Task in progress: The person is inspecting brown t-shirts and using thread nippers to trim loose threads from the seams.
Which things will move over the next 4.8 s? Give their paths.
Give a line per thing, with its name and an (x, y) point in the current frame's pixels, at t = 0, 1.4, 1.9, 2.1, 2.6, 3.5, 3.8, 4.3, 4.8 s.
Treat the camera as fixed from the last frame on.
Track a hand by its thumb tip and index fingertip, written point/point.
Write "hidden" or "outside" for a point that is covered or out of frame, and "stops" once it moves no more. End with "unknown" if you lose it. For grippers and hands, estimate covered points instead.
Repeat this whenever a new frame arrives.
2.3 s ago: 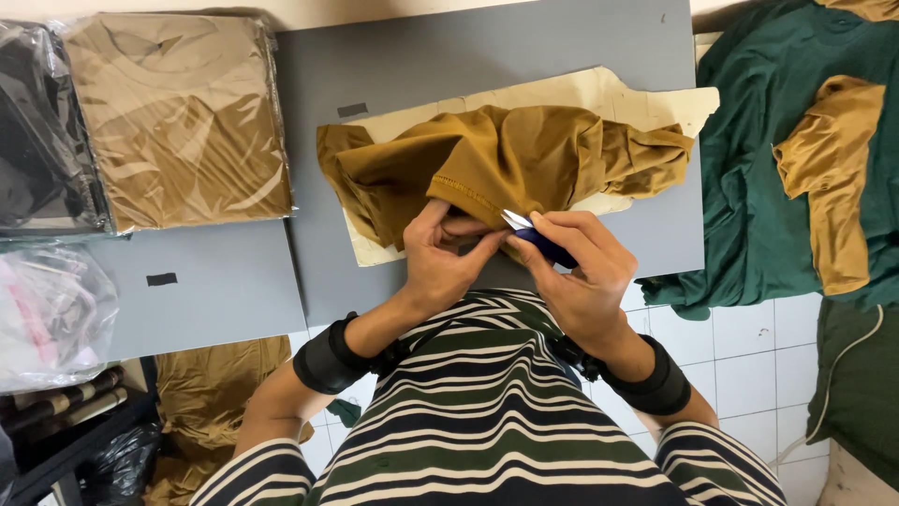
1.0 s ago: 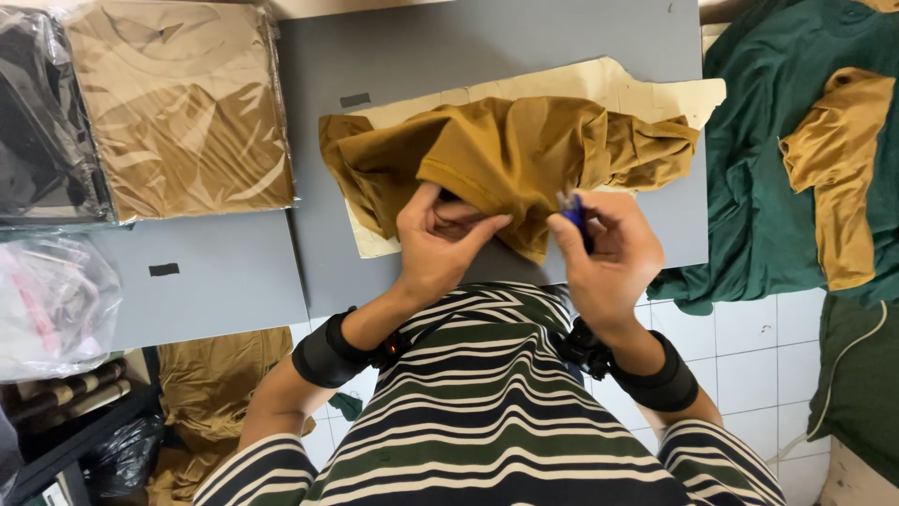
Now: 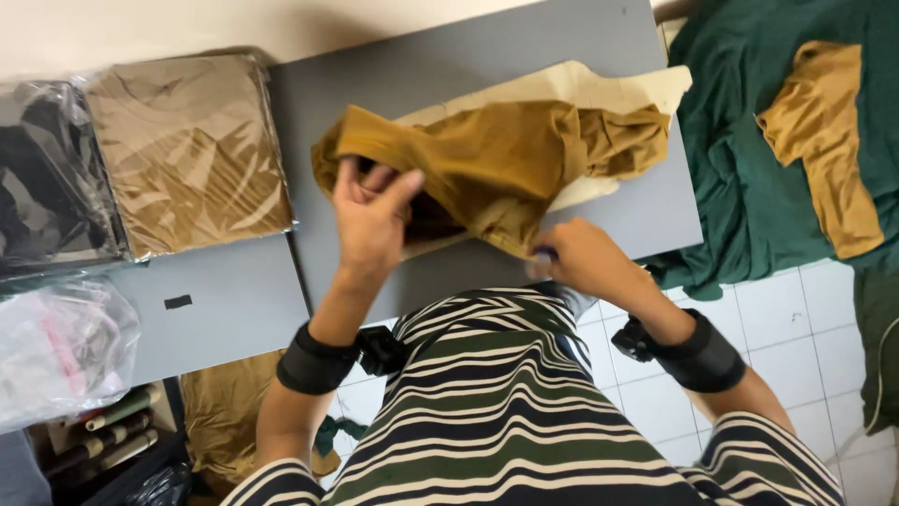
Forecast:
mustard brown t-shirt: (485, 162) (510, 188) (533, 185) (533, 186) (533, 172) (514, 179) stops
blue thread nippers: (545, 254) (554, 155) (646, 155) (646, 194) (627, 173) (595, 203) (577, 208) (576, 218) (584, 214)
left hand: (416, 182)/(380, 135) (411, 184)/(423, 168) (514, 205)/(464, 180) (521, 209)/(451, 148) (523, 199)/(472, 145) (516, 199)/(493, 163) (512, 199)/(502, 181) (502, 197)/(501, 192) (516, 199)/(503, 176)
right hand: (538, 287)/(526, 268) (508, 179)/(549, 175) (580, 168)/(631, 178) (576, 200)/(633, 211) (555, 199)/(608, 199) (573, 211)/(579, 185) (549, 215)/(569, 183) (552, 222)/(567, 190) (557, 215)/(570, 187)

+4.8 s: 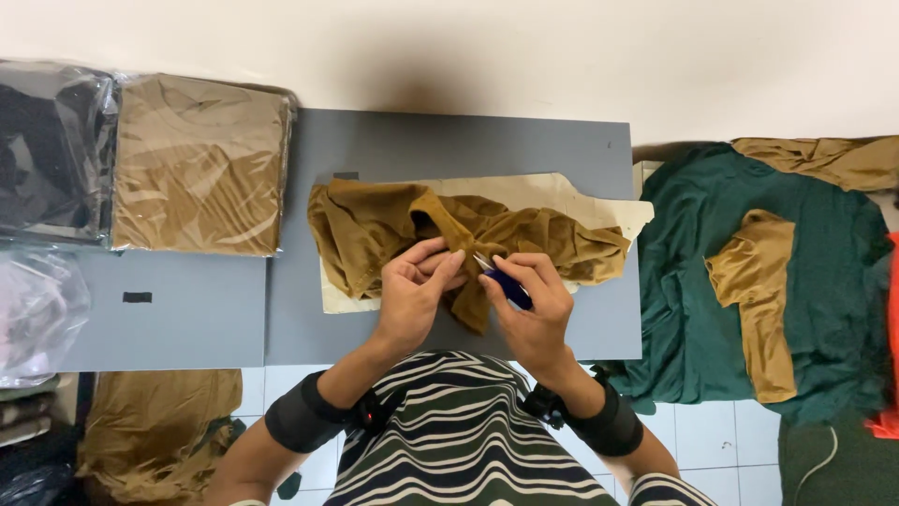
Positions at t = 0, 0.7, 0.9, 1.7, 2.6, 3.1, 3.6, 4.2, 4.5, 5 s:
left hand: (456, 258)/(453, 237) (467, 268)/(461, 233) (471, 270)/(464, 236) (458, 258)/(465, 247) (458, 259)/(458, 257) (464, 267)/(458, 254) (467, 271)/(460, 256) (471, 275)/(465, 264) (473, 275)/(467, 265) (475, 277)/(472, 253)

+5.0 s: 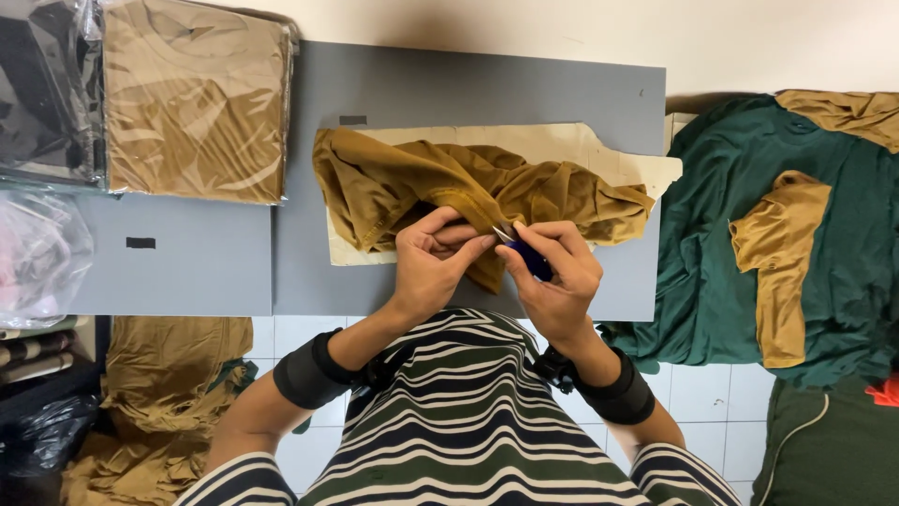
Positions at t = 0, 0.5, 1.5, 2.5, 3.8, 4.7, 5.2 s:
blue thread nippers: (524, 252) (531, 244) (540, 277) (532, 258) (540, 264) stops
left hand: (486, 238)/(483, 211) (449, 214)/(450, 183) (482, 237)/(491, 238) (489, 249)/(484, 231) (495, 252)/(495, 225) stops
right hand: (502, 248)/(519, 225) (500, 246)/(504, 230) (506, 267)/(510, 256) (515, 261)/(526, 232) (520, 263)/(531, 241) (517, 262)/(532, 237) (520, 256)/(531, 234)

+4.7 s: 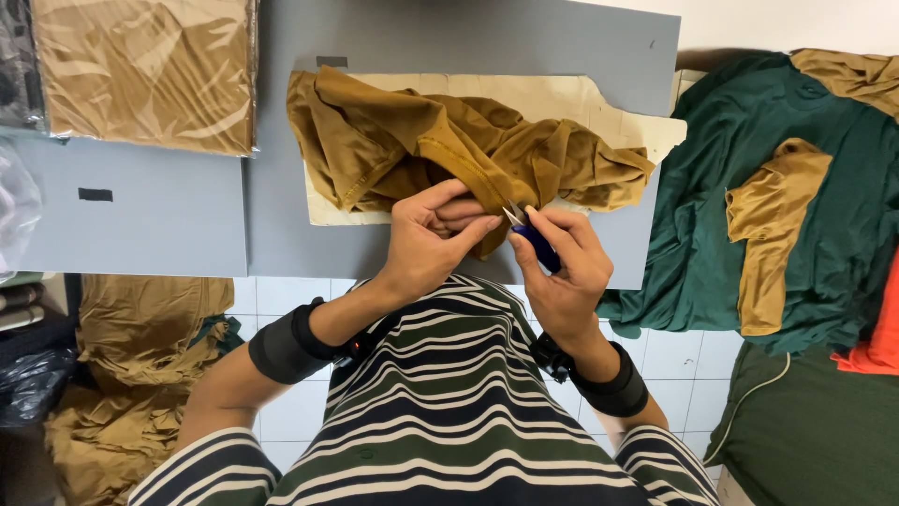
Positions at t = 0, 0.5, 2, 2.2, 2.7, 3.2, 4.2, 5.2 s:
blue thread nippers: (534, 238) (537, 234) (530, 239) (530, 239) (535, 236) (528, 238) (568, 264) (631, 171)
left hand: (491, 222)/(494, 188) (495, 223)/(498, 194) (487, 212)/(487, 190) (488, 212)/(488, 190) (492, 212)/(493, 189) (487, 213)/(486, 188) (449, 184)/(450, 153) (478, 191)/(484, 187)
right hand: (510, 235)/(530, 210) (514, 228)/(529, 206) (510, 233)/(528, 211) (508, 234)/(530, 210) (515, 230)/(534, 209) (532, 240)/(536, 214) (524, 242)/(550, 263) (575, 145)/(620, 173)

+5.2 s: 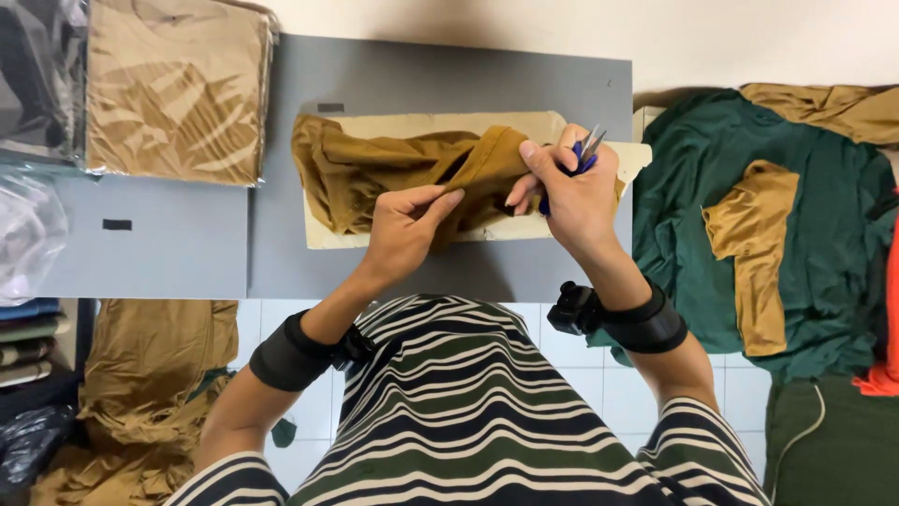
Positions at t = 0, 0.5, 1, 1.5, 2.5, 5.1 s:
mustard brown t-shirt: (452, 171) (444, 181) (452, 179) (446, 182) (444, 186) (545, 5)
blue thread nippers: (577, 160) (588, 152) (560, 260) (569, 275) (599, 254) hidden
left hand: (457, 197)/(463, 195) (462, 196)/(465, 201) (486, 187)/(490, 186) (499, 202)/(502, 202) (496, 215)/(497, 216) unknown
right hand: (529, 145)/(569, 164) (542, 134)/(581, 156) (499, 232)/(514, 206) (532, 237)/(541, 231) (553, 226)/(557, 248) (529, 150)/(513, 133)

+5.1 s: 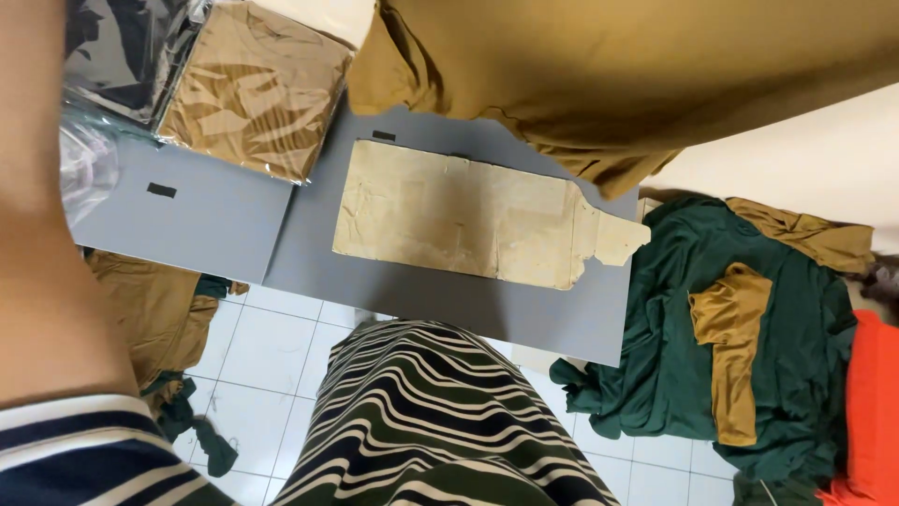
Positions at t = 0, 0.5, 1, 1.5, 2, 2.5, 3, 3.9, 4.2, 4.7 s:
mustard brown t-shirt: (590, 70) (559, 104) (471, 255) (466, 217) (468, 204) (468, 198) (448, 218) (453, 209) (450, 211) (443, 211)
blue thread nippers: hidden hidden (774, 378) (629, 180) (614, 138) (605, 147) stops
right hand: (553, 172)/(543, 157) (853, 384)/(803, 352) (729, 423)/(687, 404) (615, 186)/(617, 174) (603, 150)/(616, 138) (467, 314)/(466, 273) (474, 267)/(473, 255) (465, 230)/(461, 231) (466, 233)/(462, 233) (464, 224)/(463, 225)

